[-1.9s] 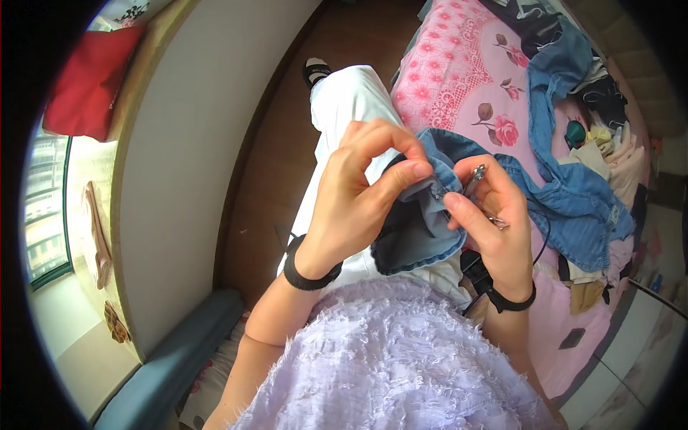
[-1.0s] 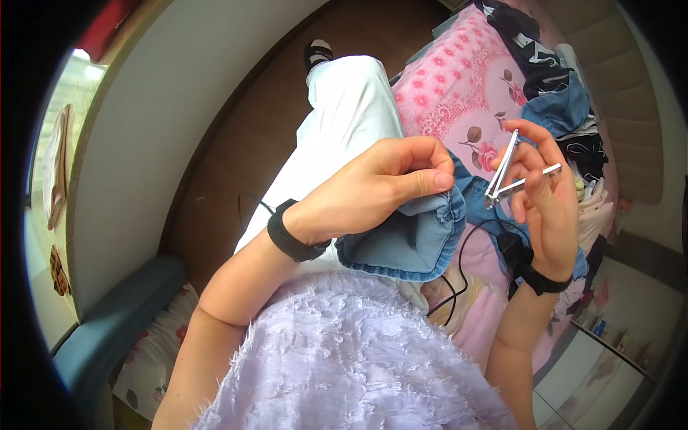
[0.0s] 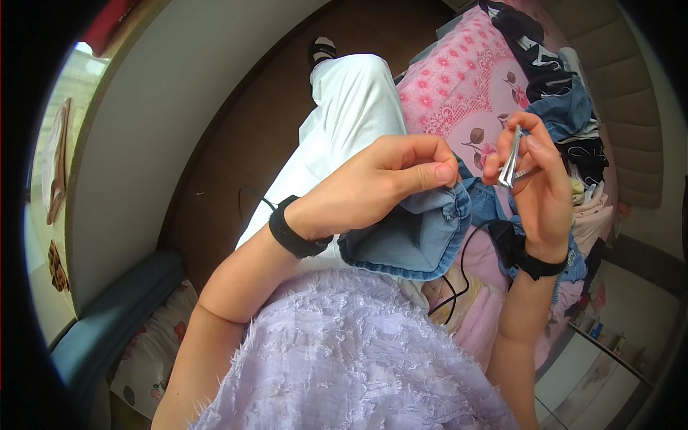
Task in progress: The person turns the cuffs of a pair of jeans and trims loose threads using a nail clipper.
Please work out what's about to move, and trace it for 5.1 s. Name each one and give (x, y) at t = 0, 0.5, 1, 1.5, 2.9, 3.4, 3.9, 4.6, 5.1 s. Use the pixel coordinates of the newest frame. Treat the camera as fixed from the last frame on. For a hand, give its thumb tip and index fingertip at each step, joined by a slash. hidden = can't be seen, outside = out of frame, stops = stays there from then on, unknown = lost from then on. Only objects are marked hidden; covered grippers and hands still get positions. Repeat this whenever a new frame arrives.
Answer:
blue denim jeans: (454, 206) (459, 202) (448, 210) (448, 211) (438, 209) (434, 217) (434, 223) (442, 224) (444, 224)
silver nail clipper: (511, 161) (508, 191) (499, 168) (496, 165) (484, 163) (488, 180) (507, 181) (510, 229) (519, 207)
left hand: (458, 171)/(452, 187) (455, 166)/(452, 180) (451, 196)/(455, 175) (444, 187)/(440, 184) (444, 177)/(437, 179) (438, 196)/(428, 189) (448, 205)/(443, 167) (450, 205)/(446, 187) (461, 206)/(454, 192)
right hand: (533, 134)/(512, 121) (542, 144)/(509, 140) (524, 172)/(522, 130) (523, 172)/(520, 126) (524, 149)/(508, 113) (445, 193)/(445, 173) (466, 161)/(461, 159) (465, 206)/(473, 210) (518, 176)/(506, 165)

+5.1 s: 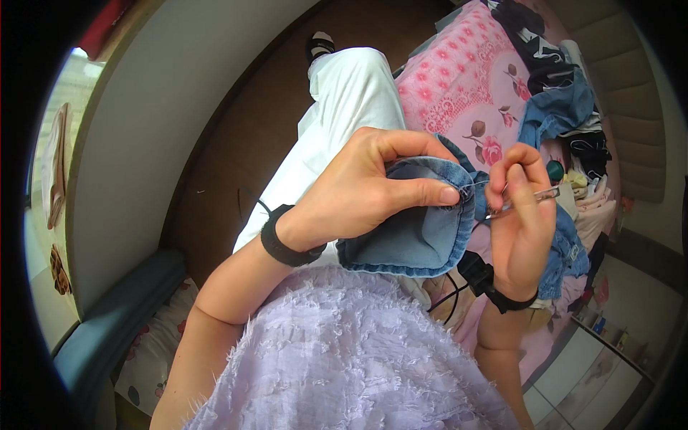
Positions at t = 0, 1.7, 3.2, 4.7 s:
silver nail clipper: (521, 202) (504, 186) (512, 185) (515, 182)
right hand: (520, 170)/(508, 158) (508, 207)/(546, 167) (493, 219)/(556, 170) (514, 202)/(563, 177)

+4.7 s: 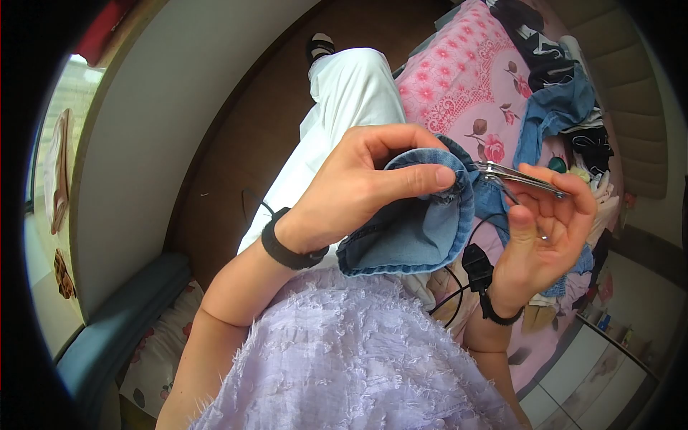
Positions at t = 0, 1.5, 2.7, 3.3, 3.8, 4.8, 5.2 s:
blue denim jeans: (446, 210) (447, 212) (450, 196) (410, 176) stops
silver nail clipper: (516, 180) (504, 183) (519, 168) (424, 80) (231, 91) (421, 75) (547, 191)
left hand: (451, 176)/(449, 172) (453, 180)/(452, 174) (443, 198)/(437, 168) (297, 113)/(301, 120) (218, 117)/(247, 107) (161, 98)/(163, 89) (195, 99)/(147, 90)
right hand: (515, 200)/(564, 174) (497, 208)/(549, 167) (526, 179)/(562, 159) (428, 115)/(470, 53) (286, 129)/(276, 53) (417, 127)/(478, 59) (539, 212)/(566, 181)

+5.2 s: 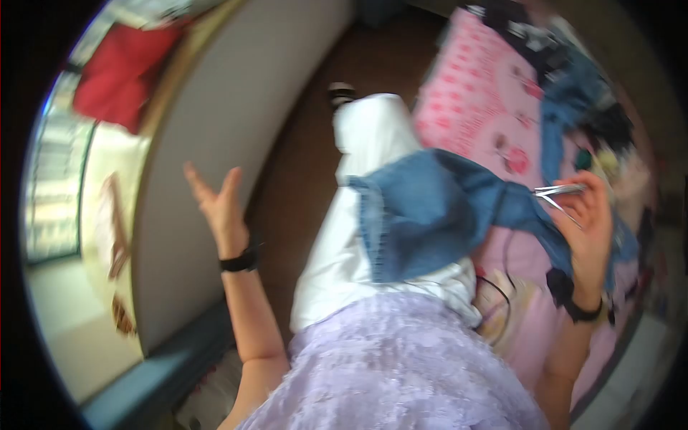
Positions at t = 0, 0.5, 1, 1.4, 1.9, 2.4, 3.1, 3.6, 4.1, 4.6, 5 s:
blue denim jeans: (468, 193) (468, 193) (487, 201) (485, 188) (479, 198) (477, 243) (533, 207) (502, 197) (519, 198) (516, 213) (504, 190)
silver nail clipper: (557, 192) (554, 276) (544, 255) stops
left hand: (236, 168)/(191, 163) (353, 191)/(352, 154) (383, 179)/(375, 186) (416, 193)/(409, 173) (439, 189)/(441, 181) (468, 220)/(467, 217) (418, 192)/(427, 189) (412, 172)/(422, 162) (409, 159)/(418, 149) (390, 143)/(404, 164) (409, 157)/(424, 149)
right hand: (554, 214)/(574, 176) (553, 267)/(561, 266) (430, 279)/(427, 239) (476, 220)/(492, 223) (496, 218)/(508, 184) (483, 215)/(488, 202) (480, 244)/(482, 223) (532, 213)/(539, 206) (555, 206)/(552, 186) (561, 199)/(544, 203) (553, 203)/(546, 177)

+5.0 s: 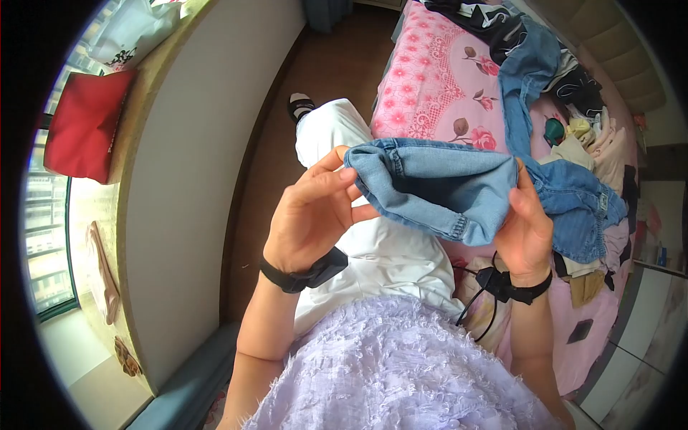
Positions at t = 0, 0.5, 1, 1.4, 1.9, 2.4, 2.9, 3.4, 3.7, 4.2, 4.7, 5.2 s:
blue denim jeans: (468, 177) (458, 185) (501, 191) (492, 193) (458, 194) (432, 201) (407, 160) (414, 179) (416, 188) (416, 207) (425, 211) (439, 193)
left hand: (348, 167)/(364, 155) (312, 168)/(304, 164) (226, 174)/(224, 170) (210, 191)/(208, 189) (313, 168)/(320, 176) (351, 239)/(360, 239) (341, 179)/(320, 152) (368, 196)/(322, 138) (350, 188)/(324, 141) (286, 188)/(317, 179) (329, 240)/(348, 187) (310, 188)/(317, 167)
right hand: (514, 185)/(503, 159) (506, 158)/(508, 151) (504, 97)/(509, 87) (516, 108)/(523, 113) (489, 249)/(475, 236) (414, 146)/(412, 146) (418, 179)/(402, 136) (424, 218)/(413, 178) (405, 254)/(398, 207) (423, 267)/(402, 233) (442, 227)/(425, 221) (542, 191)/(550, 172)

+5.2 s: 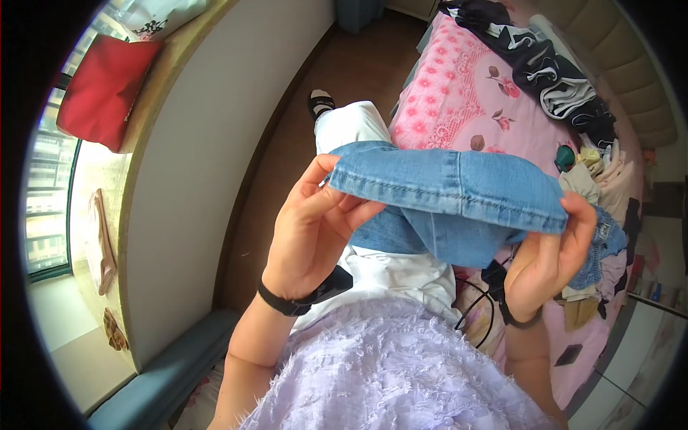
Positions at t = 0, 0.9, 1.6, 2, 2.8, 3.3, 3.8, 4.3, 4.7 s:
blue denim jeans: (457, 204) (449, 212) (463, 205) (488, 204) (472, 205) (481, 210) (475, 205) (471, 202) (476, 208)
silver nail clipper: hidden hidden hidden hidden (513, 261) (541, 228) (531, 218) (527, 219) (533, 230)
left hand: (341, 183)/(349, 163) (335, 162)/(356, 187) (395, 204)/(390, 177) (380, 184)/(397, 185) (437, 220)/(449, 199) (454, 214)/(466, 199) (470, 238)/(479, 215) (469, 238)/(475, 218) (466, 229)/(479, 213)
right hand: (554, 212)/(563, 196) (527, 187)/(494, 182) (493, 194)/(465, 206) (512, 210)/(505, 210) (513, 249)/(525, 239) (556, 250)/(576, 199) (551, 230)/(568, 194) (540, 241)/(570, 191) (520, 259)/(585, 208)

